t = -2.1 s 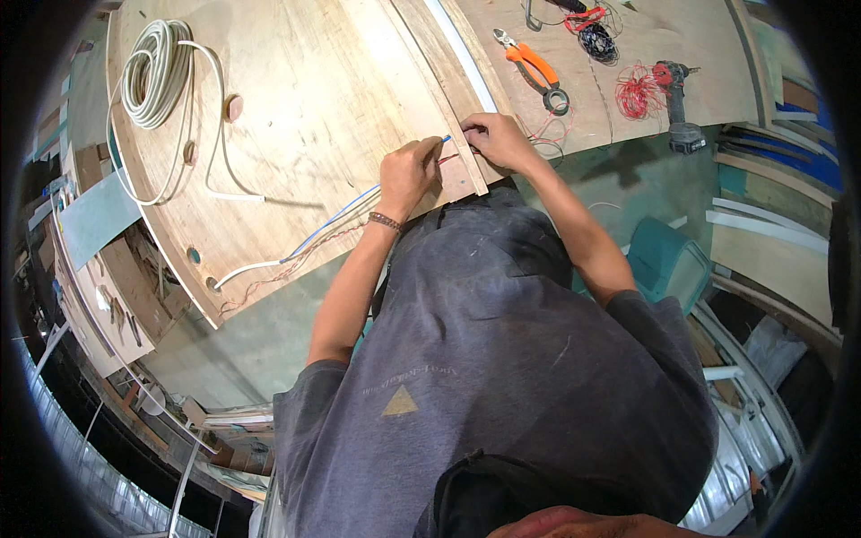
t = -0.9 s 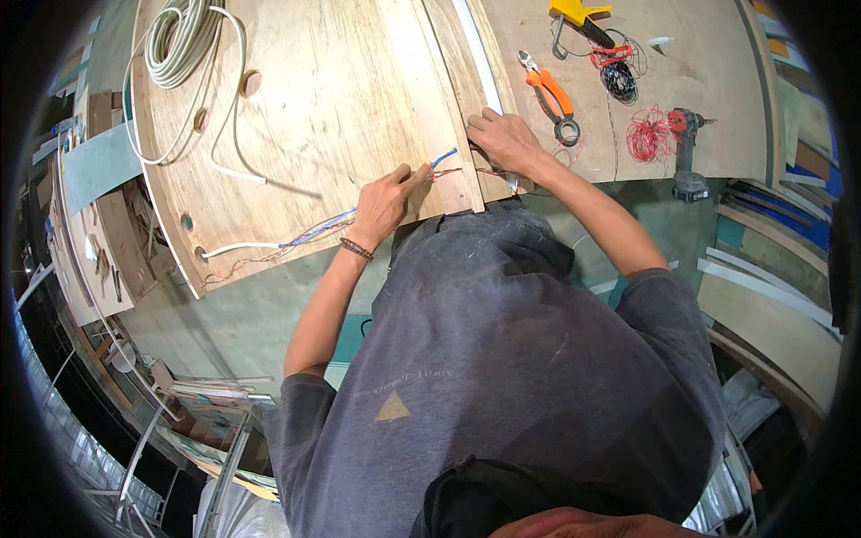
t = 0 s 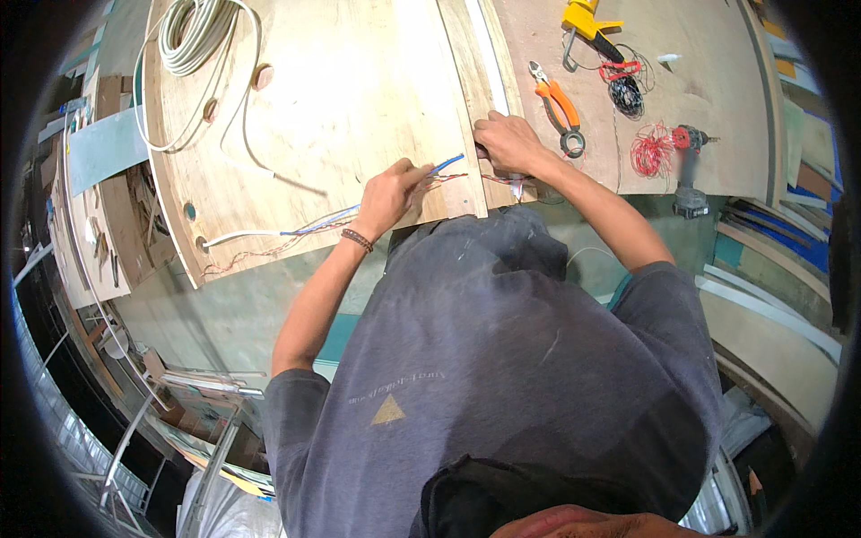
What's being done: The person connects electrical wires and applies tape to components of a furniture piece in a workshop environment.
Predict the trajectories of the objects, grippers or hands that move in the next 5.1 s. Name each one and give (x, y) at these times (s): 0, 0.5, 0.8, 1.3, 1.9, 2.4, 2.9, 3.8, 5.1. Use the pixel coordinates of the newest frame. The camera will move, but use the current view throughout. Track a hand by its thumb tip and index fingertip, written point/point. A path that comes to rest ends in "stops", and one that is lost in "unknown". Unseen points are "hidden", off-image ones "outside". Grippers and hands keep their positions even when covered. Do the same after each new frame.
white cable with blue and brown wires: (350, 210) (377, 202) (386, 196) (393, 181) (420, 176) (449, 163) (448, 158) (485, 150) (497, 161)
left hand: (426, 180)/(428, 168) (449, 163)/(438, 170) (456, 160)/(443, 169) (417, 176)/(406, 180) (406, 184)/(396, 189) (444, 173)/(424, 179) (366, 197)/(370, 190) (417, 178)/(408, 172) (457, 153)/(458, 147)
right hand: (484, 149)/(487, 146) (499, 151)/(499, 146) (498, 151)/(497, 143) (494, 147)/(498, 147) (513, 155)/(525, 150) (547, 138)/(560, 138) (523, 156)/(530, 147) (589, 138)/(604, 139) (614, 204)/(618, 190)

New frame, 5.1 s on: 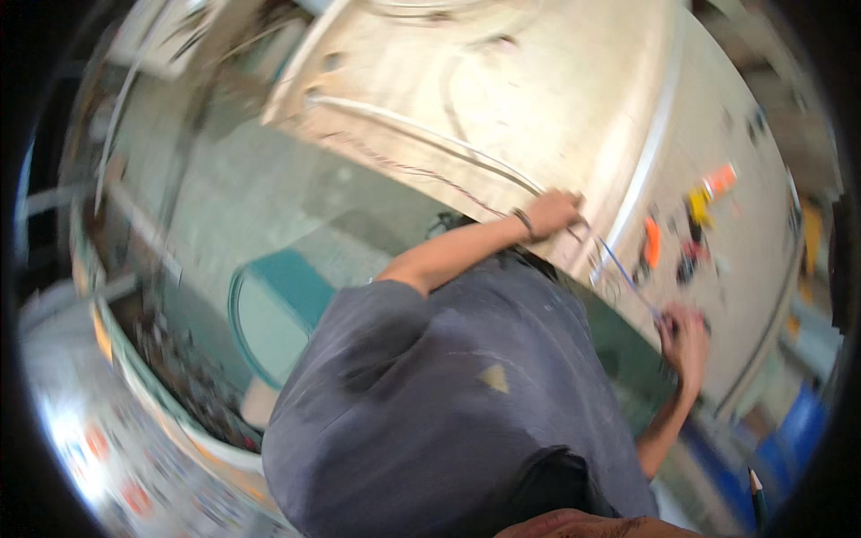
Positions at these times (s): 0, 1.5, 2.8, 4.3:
white cable with blue and brown wires: (605, 247) (631, 233) (586, 214) (596, 236)
left hand: (577, 223)/(578, 219) (609, 256)/(597, 245) (599, 224)/(590, 231) (602, 240)/(605, 240)
right hand: (663, 322)/(670, 315) (673, 224)/(683, 212) (596, 230)/(586, 237) (608, 227)/(606, 227)

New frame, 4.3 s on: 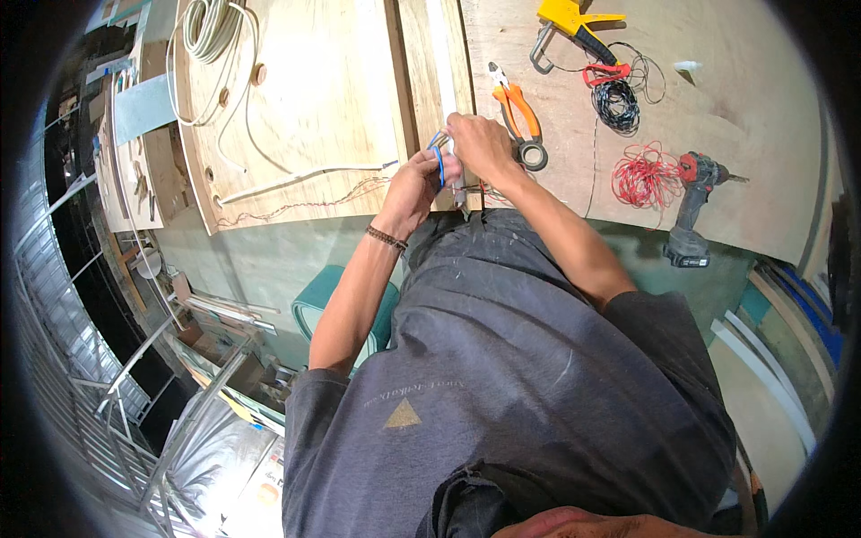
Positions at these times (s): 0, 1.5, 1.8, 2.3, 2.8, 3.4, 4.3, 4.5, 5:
white cable with blue and brown wires: (436, 153) (447, 158) (449, 159) (449, 163) (442, 157) (456, 148) stops
left hand: (436, 156)/(447, 152) (446, 156)/(449, 153) (443, 158)/(442, 154) (449, 164)/(443, 156) (451, 174)/(436, 132) (470, 157)/(456, 134) (467, 158)/(457, 130) (460, 167)/(440, 131) (465, 163)/(444, 133)
right hand: (452, 132)/(458, 130) (458, 172)/(458, 165) (464, 169)/(467, 162) (467, 172)/(474, 172) (457, 159)/(468, 162) (466, 143)/(469, 157) (473, 154)/(483, 166) (472, 156)/(484, 166) (463, 152)/(472, 161)

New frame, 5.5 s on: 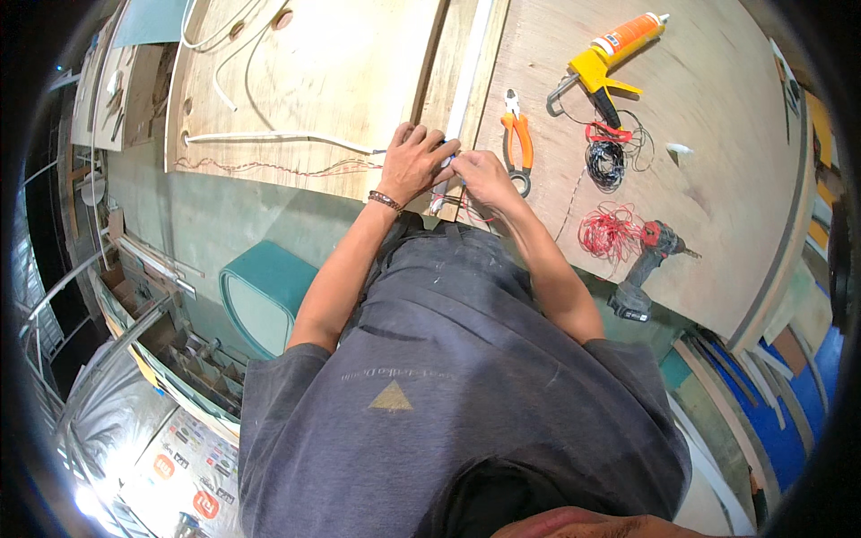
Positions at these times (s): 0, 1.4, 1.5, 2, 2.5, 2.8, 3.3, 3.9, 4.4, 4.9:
white cable with blue and brown wires: (448, 161) (444, 155) (445, 156) (447, 159) (472, 155) (485, 155) (503, 149) (515, 129) stops
left hand: (449, 167)/(457, 144) (422, 152)/(452, 137) (419, 150)/(455, 138) (426, 154)/(457, 144) (430, 154)/(460, 145) (440, 152)/(462, 146) (420, 164)/(428, 134) (191, 258)/(194, 249) (178, 215)/(182, 209) (177, 213)/(180, 217)
right hand: (456, 161)/(449, 175) (461, 149)/(463, 152) (463, 151)/(463, 153) (472, 155)/(473, 160) (486, 149)/(491, 154) (483, 155)/(495, 161) (504, 153)/(519, 147) (158, 231)/(162, 220) (135, 199)/(138, 190) (128, 168)/(133, 161)

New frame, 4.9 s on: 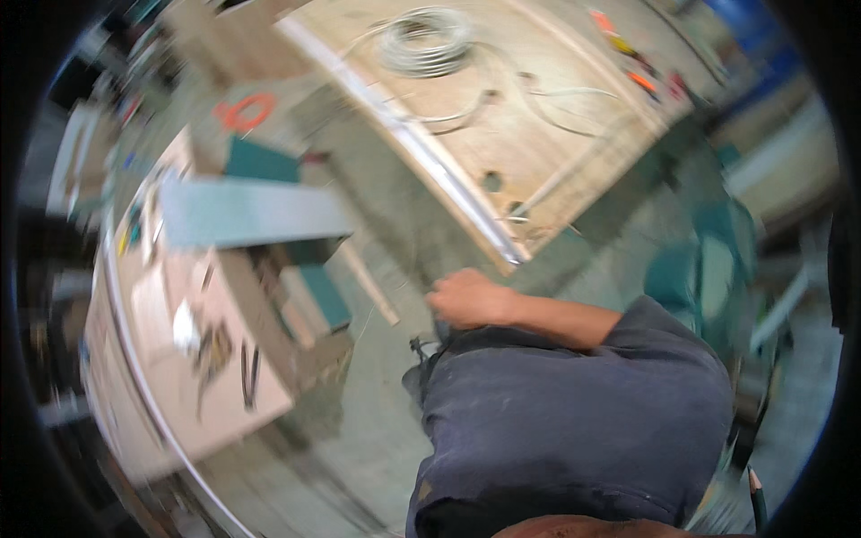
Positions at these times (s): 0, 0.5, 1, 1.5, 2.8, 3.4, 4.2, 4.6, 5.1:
left hand: (435, 426)/(439, 429) (309, 285)/(312, 286) (298, 201)/(303, 216) (254, 98)/(259, 107) (155, 126)/(155, 129) (154, 96)/(154, 99) (172, 35)/(172, 37) (175, 36)/(175, 39) (187, 13)/(187, 16)
right hand: (445, 322)/(445, 307) (371, 249)/(374, 240) (324, 73)/(329, 70) (258, 35)/(263, 35) (159, 54)/(162, 55) (147, 46)/(149, 47) (187, 18)/(189, 18) outside outside

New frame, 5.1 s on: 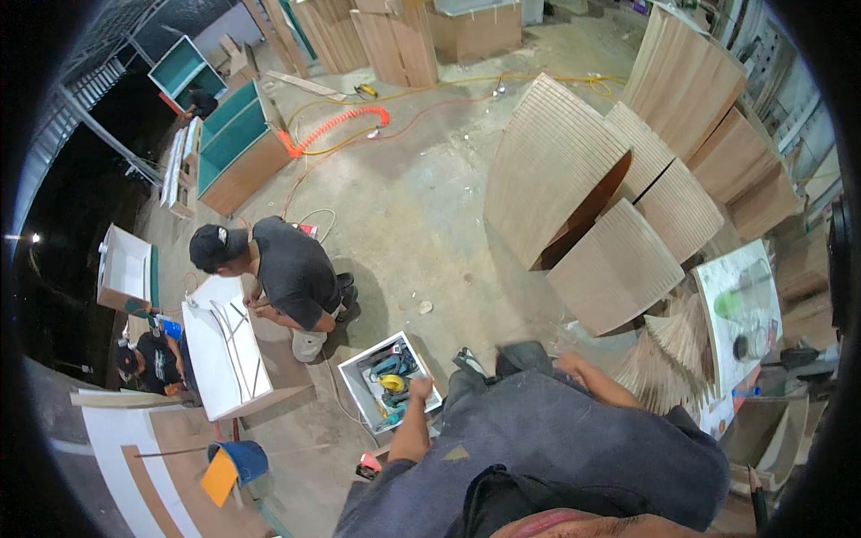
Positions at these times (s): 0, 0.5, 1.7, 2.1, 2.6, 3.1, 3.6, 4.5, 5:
roll of white tape: hidden hidden hidden hidden hidden hidden (506, 46) (513, 76) (492, 17)
left hand: (430, 376)/(425, 381) (368, 234)/(374, 234) (440, 65)/(441, 69) (467, 46)/(466, 50) (478, 13)/(478, 16) (494, 37)/(497, 42) (525, 39)/(520, 50) (525, 55)/(520, 62) (499, 22)/(495, 26)
right hand: (549, 367)/(554, 363) (497, 259)/(502, 263) (511, 91)/(510, 94) (522, 29)/(524, 32) (533, 44)/(535, 46) (526, 18)/(526, 19) (520, 37)/(521, 38) (519, 81)/(518, 82) (499, 18)/(497, 18)

